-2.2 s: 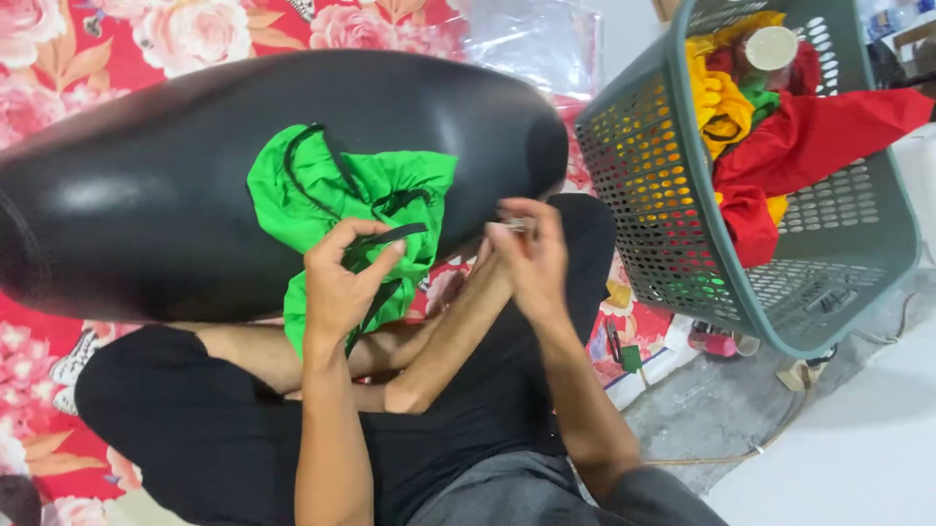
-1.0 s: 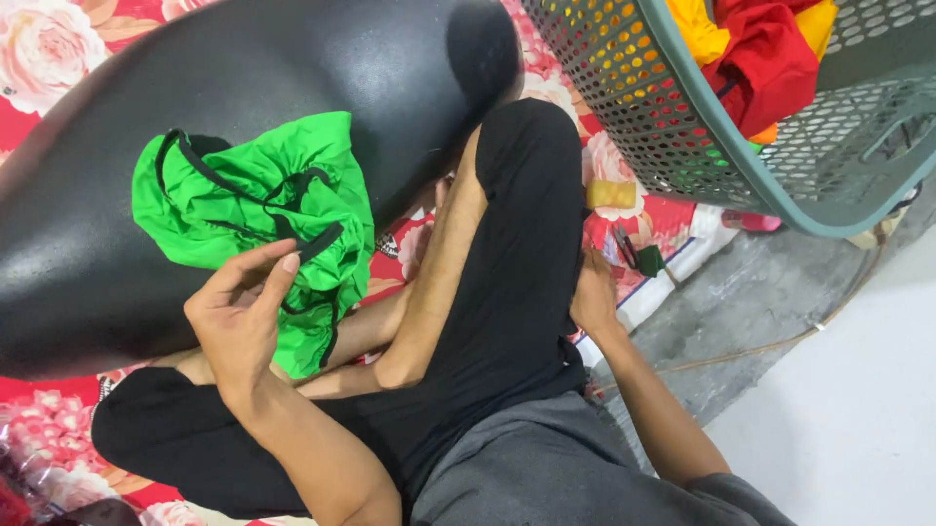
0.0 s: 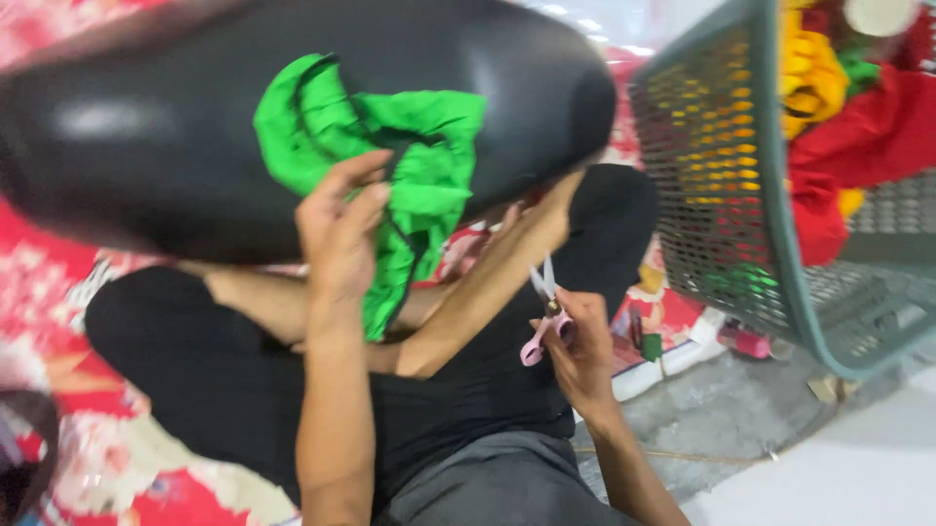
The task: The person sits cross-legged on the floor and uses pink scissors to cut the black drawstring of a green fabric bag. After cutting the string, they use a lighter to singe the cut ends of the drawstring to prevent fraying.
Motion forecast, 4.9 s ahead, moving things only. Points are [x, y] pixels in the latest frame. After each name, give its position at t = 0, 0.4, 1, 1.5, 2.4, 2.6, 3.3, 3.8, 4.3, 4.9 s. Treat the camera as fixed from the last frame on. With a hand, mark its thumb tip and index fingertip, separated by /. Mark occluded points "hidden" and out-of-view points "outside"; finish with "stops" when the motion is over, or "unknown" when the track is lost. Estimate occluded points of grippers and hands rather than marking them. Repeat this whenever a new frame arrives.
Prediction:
green fabric bag with black drawstring: [383, 161] [357, 163] [355, 160] [371, 158] [375, 155] [368, 160] [355, 156] stops
pink-handled scissors: [551, 310] [542, 320] [528, 307] [531, 306] [498, 324] [544, 322] [502, 262] [463, 275] [466, 271] [462, 265]
left hand: [387, 183]/[375, 151] [396, 190]/[386, 154] [398, 187]/[388, 151] [395, 184]/[383, 148] [392, 184]/[381, 157] [395, 186]/[386, 160] [414, 190]/[391, 155] [417, 191]/[405, 169] stops
right hand: [540, 323]/[558, 287] [538, 322]/[540, 305] [537, 322]/[509, 303] [547, 343]/[518, 294] [482, 375]/[497, 308] [497, 358]/[550, 328] [487, 329]/[489, 265] [510, 329]/[446, 301] [525, 310]/[452, 298] [502, 319]/[448, 284]

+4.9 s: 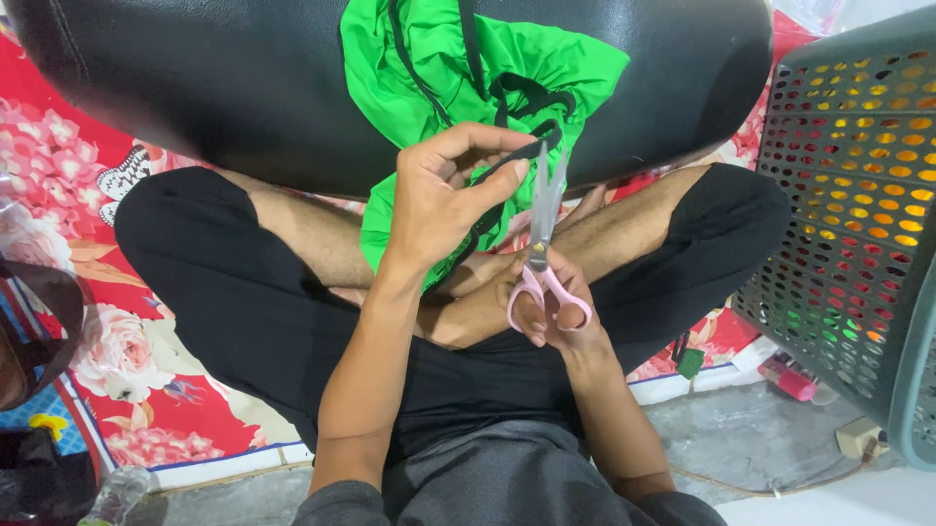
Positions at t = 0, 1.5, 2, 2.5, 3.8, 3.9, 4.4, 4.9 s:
green fabric bag with black drawstring: [468, 102] [469, 93] [493, 92] [494, 93] [491, 102] [489, 97] [480, 103] [474, 109]
pink-handled scissors: [540, 251] [600, 101] [589, 106] [592, 101] [624, 108] [659, 140] [509, 254] [510, 248]
left hand: [532, 165]/[531, 136] [511, 146]/[513, 140] [522, 156]/[527, 141] [516, 134]/[517, 131] [500, 133]/[502, 130] [498, 133]/[501, 127] [500, 139]/[504, 133] [501, 140]/[501, 134]
right hand: [574, 327]/[516, 266] [533, 160]/[581, 102] [529, 162]/[572, 102] [530, 149]/[576, 93] [554, 147]/[621, 102] [578, 181]/[643, 134] [486, 308]/[496, 274] [486, 299]/[496, 265]

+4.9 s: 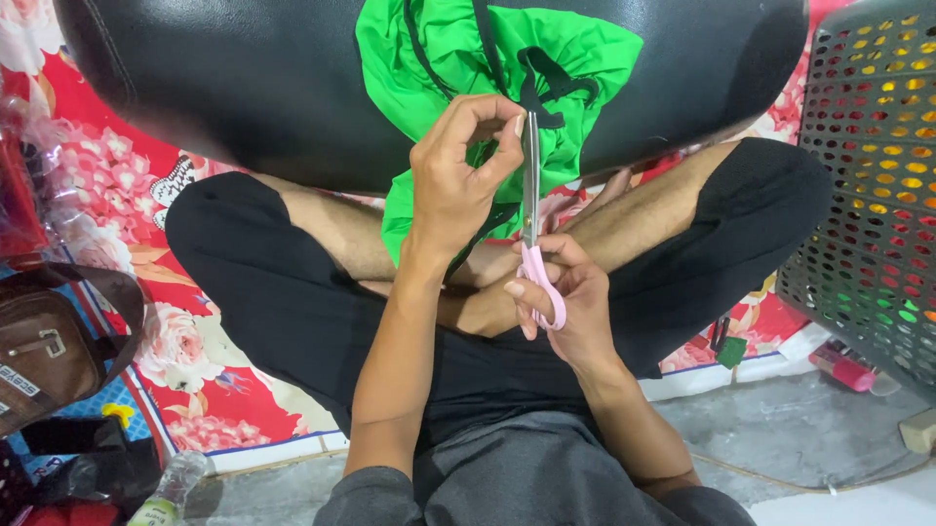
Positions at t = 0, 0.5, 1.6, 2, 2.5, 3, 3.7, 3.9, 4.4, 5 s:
green fabric bag with black drawstring: [486, 95] [482, 119] [482, 100] [481, 108] [483, 111] [484, 110] [485, 107] [483, 105] [484, 100] [486, 98]
pink-handled scissors: [531, 234] [532, 263] [549, 239] [545, 249] [549, 252] [541, 243] [551, 255] [681, 163] [623, 101] [635, 98]
left hand: [515, 125]/[515, 119] [325, 117]/[343, 125] [525, 147]/[526, 129] [515, 153]/[526, 135] [525, 154]/[534, 143] [526, 149]/[534, 137] [524, 146]/[534, 131] [530, 146]/[543, 131] [534, 153]/[526, 132] [554, 158]/[545, 135]
right hand: [508, 285]/[517, 252] [511, 322]/[523, 279] [570, 309]/[531, 265] [569, 321]/[527, 279] [592, 318]/[529, 287] [568, 314]/[521, 273] [528, 319]/[539, 271] [602, 201]/[656, 173] [559, 155]/[612, 115] [563, 154]/[617, 115]

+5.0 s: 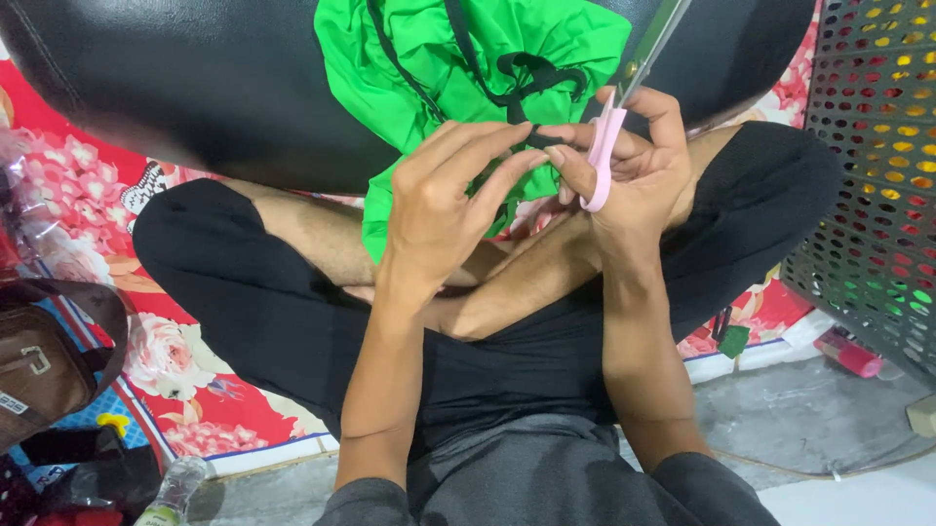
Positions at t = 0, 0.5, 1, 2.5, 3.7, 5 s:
pink-handled scissors: [626, 85] [631, 81] [637, 80] [537, 239] [532, 230] [531, 230]
left hand: [536, 156]/[526, 131] [533, 147]/[534, 128] [524, 126]/[525, 116] [513, 123]/[518, 117] [514, 125]/[516, 122] [514, 133]/[502, 133]
right hand: [549, 149]/[607, 104] [553, 143]/[613, 104] [556, 135]/[618, 95] [512, 310]/[524, 258] [503, 284]/[525, 247] [503, 282]/[523, 250]

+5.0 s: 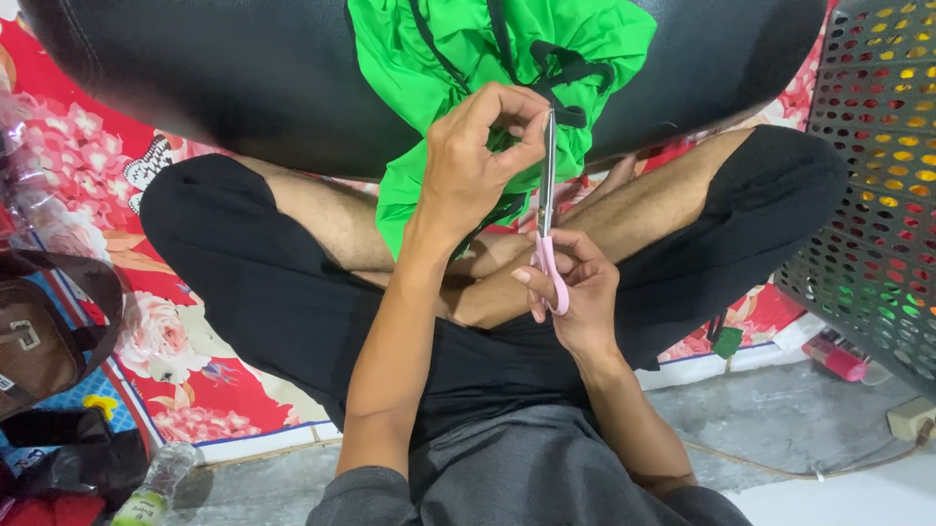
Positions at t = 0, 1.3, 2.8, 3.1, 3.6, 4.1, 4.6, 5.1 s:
pink-handled scissors: [546, 222] [551, 235] [543, 216] [543, 210] [542, 210] [537, 205] stops
left hand: [543, 121]/[532, 121] [550, 119]/[548, 119] [527, 113]/[516, 118] [524, 110]/[512, 118] [522, 109]/[510, 117] stops
right hand: [516, 272]/[537, 241] [521, 289]/[541, 257] [533, 278]/[539, 234] [531, 274]/[538, 227] [528, 273]/[534, 228] stops

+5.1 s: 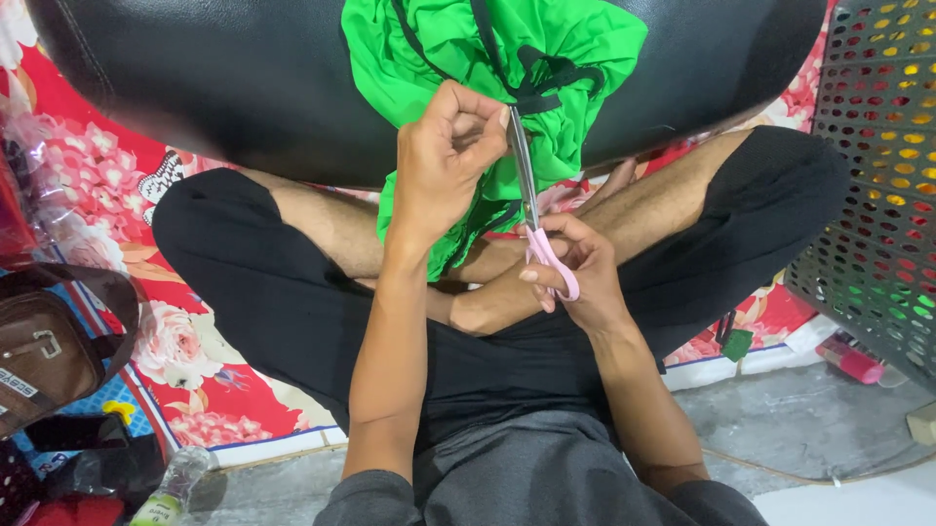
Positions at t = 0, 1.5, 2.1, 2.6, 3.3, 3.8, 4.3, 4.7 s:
pink-handled scissors: [531, 210] [546, 224] [606, 196] [549, 232] [556, 235] [557, 232] [563, 226] [622, 193]
left hand: [505, 115]/[495, 126] [495, 105]/[491, 115] [54, 161]/outside [527, 137]/[532, 110] [533, 143]/[532, 134] stops
right hand: [521, 274]/[524, 230] [523, 282]/[541, 235] [568, 242]/[581, 216] [547, 297]/[535, 254] [571, 302]/[540, 263] [572, 298]/[543, 263] [565, 296]/[544, 256] [577, 239]/[596, 212]

